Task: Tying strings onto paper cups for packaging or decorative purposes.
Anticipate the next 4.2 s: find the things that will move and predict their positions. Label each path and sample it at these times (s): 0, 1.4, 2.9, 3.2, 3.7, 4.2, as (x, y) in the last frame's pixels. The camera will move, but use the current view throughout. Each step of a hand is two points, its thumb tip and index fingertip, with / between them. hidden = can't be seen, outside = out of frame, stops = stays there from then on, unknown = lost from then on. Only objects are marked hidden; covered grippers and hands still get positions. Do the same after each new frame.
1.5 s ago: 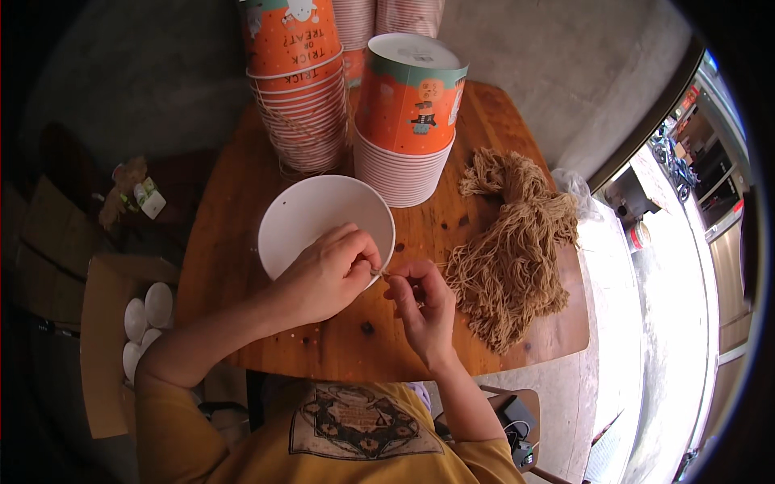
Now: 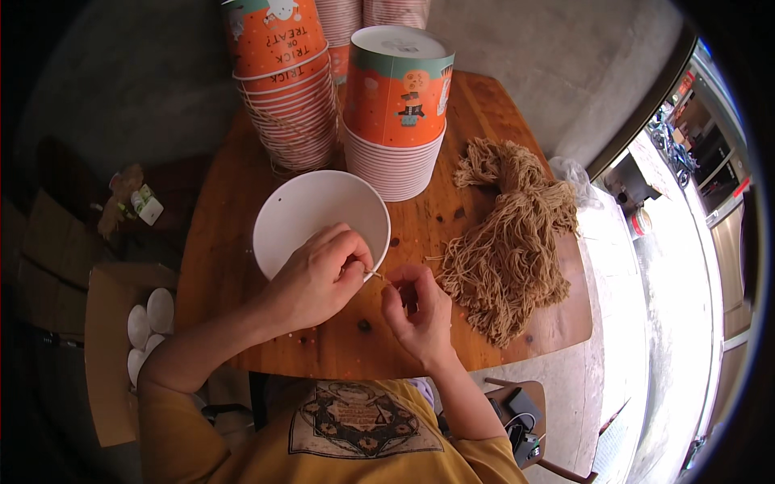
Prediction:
orange Halloween paper cup: (321, 227) (324, 232) (348, 231) (349, 242) (305, 263) (305, 263)
piece of jute string: (378, 276) (384, 274) (325, 257) (332, 236) (314, 225) (388, 249)
left hand: (356, 263)/(359, 262) (352, 293)/(347, 272) (308, 297)/(312, 286) (278, 263)/(283, 256) (337, 281)/(343, 247) (374, 362)/(381, 355)
right hand: (385, 290)/(394, 276) (410, 289)/(412, 282) (339, 235)/(347, 233) (378, 215)/(373, 215) (435, 210)/(422, 210) (446, 260)/(434, 254)

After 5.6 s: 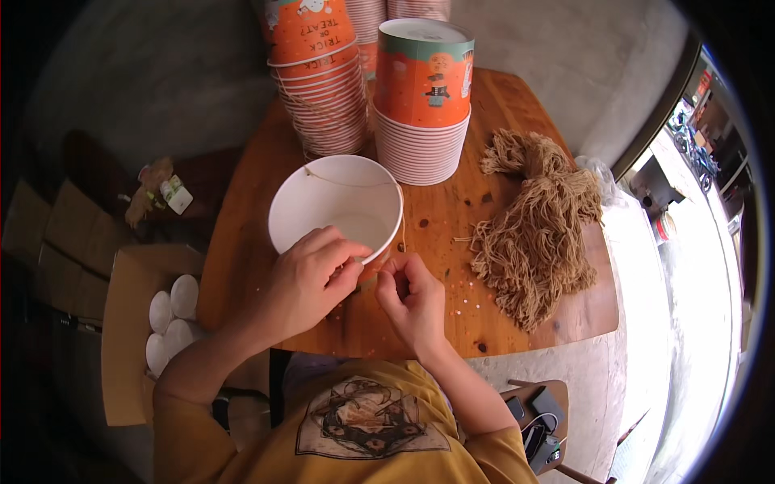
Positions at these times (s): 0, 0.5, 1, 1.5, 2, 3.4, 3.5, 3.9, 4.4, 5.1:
orange Halloween paper cup: (335, 212) (338, 209) (333, 211) (336, 200) (335, 197) (356, 188) stops
piece of jute string: (394, 206) (385, 191) (386, 206) (377, 228) (394, 223) (407, 220) (409, 216) (423, 209) (433, 222) (429, 235)
left hand: (354, 267)/(361, 254) (358, 252)/(367, 243) (367, 244)/(369, 248) (368, 225)/(373, 215) (388, 234)/(397, 229) (414, 228)/(416, 234) (412, 228)/(416, 235) (416, 221)/(416, 231) (426, 224)/(429, 230) (423, 226)/(428, 223)
right hand: (380, 275)/(389, 276) (371, 257)/(384, 256) (371, 257)/(383, 253) (383, 237)/(385, 235) (405, 226)/(404, 220) (414, 210)/(411, 198) (415, 204)/(414, 192) (428, 237)/(436, 223) (437, 244)/(448, 236) (421, 254)/(426, 238)

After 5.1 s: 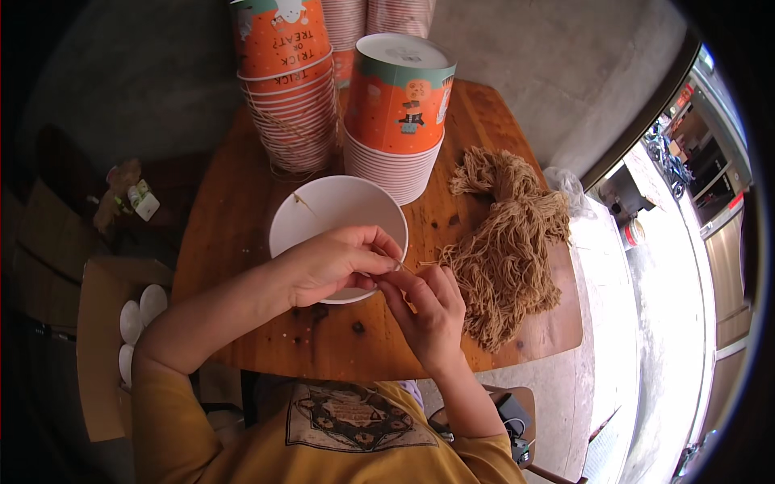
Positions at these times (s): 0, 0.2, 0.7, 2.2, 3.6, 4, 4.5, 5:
left hand: (391, 259)/(395, 254) (390, 262)/(393, 253) (384, 271)/(393, 248) (381, 281)/(389, 267) (383, 271)/(381, 259) (388, 278)/(388, 264) (389, 270)/(388, 258) (387, 268)/(385, 256)
right hand: (388, 286)/(394, 273) (394, 290)/(392, 272) (403, 277)/(407, 268) (395, 279)/(397, 279) (386, 282)/(398, 278) (392, 282)/(400, 279) (393, 278)/(400, 274) (399, 285)/(405, 272)

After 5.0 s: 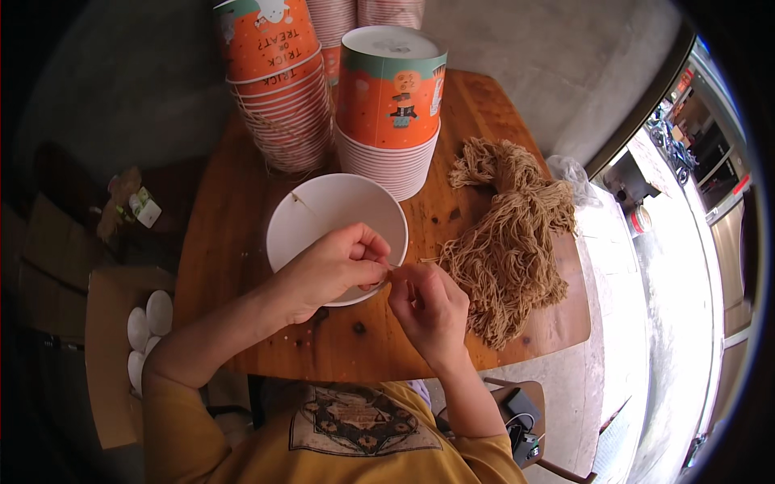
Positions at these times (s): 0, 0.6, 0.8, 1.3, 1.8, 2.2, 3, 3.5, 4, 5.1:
left hand: (384, 268)/(382, 255) (384, 265)/(384, 254) (382, 273)/(386, 253) (380, 275)/(388, 254) (374, 277)/(380, 254) (378, 279)/(382, 257) (377, 282)/(380, 258) (382, 274)/(380, 258) (378, 275)/(379, 259) (380, 290)/(392, 267)
right hand: (398, 285)/(402, 272) (399, 279)/(399, 270) (393, 274)/(397, 270) (384, 277)/(398, 266) (393, 283)/(400, 273) (408, 268)/(405, 272) (393, 284)/(399, 275) (404, 275)/(403, 275) (407, 280)/(403, 281) (409, 293)/(411, 287)

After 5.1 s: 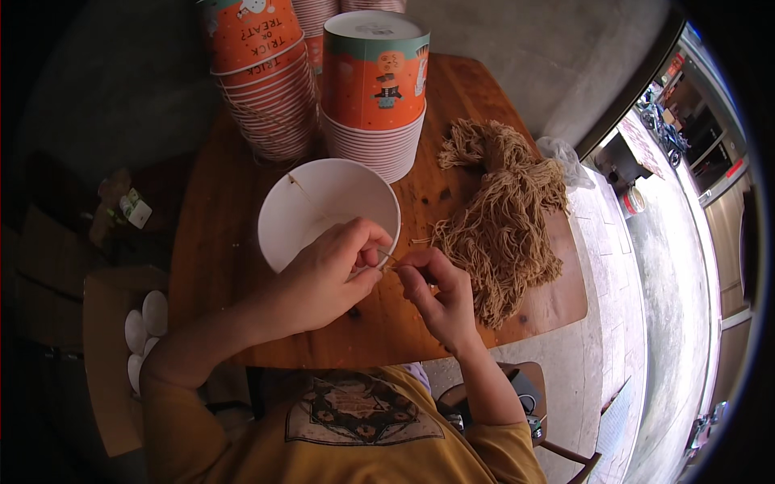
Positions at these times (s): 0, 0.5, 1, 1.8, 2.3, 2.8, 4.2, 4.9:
orange Halloween paper cup: (328, 219) (329, 217) (330, 215) (337, 217) (351, 222) (341, 226) (174, 242) (255, 1)
piece of jute string: (387, 259) (388, 267) (381, 253) (378, 265) (333, 249) (316, 246) hidden hidden
left hand: (372, 270)/(382, 247) (372, 265)/(374, 255) (368, 260)/(366, 256) (357, 264)/(365, 254) (309, 287)/(317, 277) (303, 260)/(298, 255) (140, 201)/(144, 203) (138, 403)/(135, 392)
right hand: (402, 273)/(403, 268) (390, 280)/(399, 260) (385, 269)/(394, 259) (395, 284)/(400, 277) (359, 248)/(355, 240) (333, 243)/(339, 238) (232, 228)/(228, 217) (284, 24)/(277, 30)

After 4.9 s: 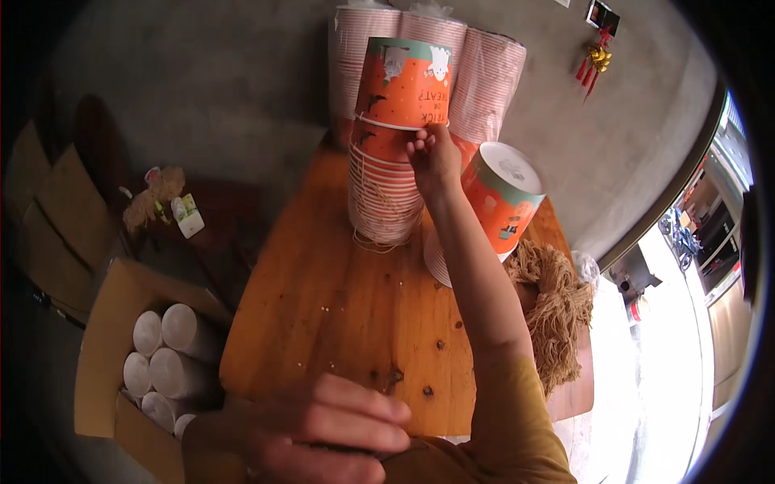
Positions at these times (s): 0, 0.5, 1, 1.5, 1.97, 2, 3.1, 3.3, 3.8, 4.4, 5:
orange Halloween paper cup: (407, 85) (398, 99) stops
orange Halloween paper cup: (499, 197) (483, 196) (488, 194) (570, 157) (459, 291) (447, 291) (419, 302) (419, 302) (419, 302) (416, 316) (422, 319)
piece of jute string: hidden hidden hidden hidden hidden hidden (439, 384) (435, 382) (435, 390) (455, 363) (440, 339)
left hand: (348, 473)/(353, 463) (412, 409)/(432, 391) (459, 289)/(472, 250) (495, 261)/(491, 216) (452, 335)/(462, 325) (444, 339)/(457, 329) (413, 394)/(411, 392) (409, 390)/(404, 388) (423, 393)/(428, 388) (408, 322)/(423, 306) (433, 349)/(455, 318)
right hand: (428, 122)/(422, 126) (490, 191)/(499, 171) (502, 174)/(509, 165) (628, 191)/(637, 183) (530, 337)/(531, 329) (527, 337)/(528, 329) (464, 385)/(469, 381) (468, 376)/(472, 365) (438, 393)/(437, 387) (455, 366)/(453, 367) (438, 345)/(433, 345)

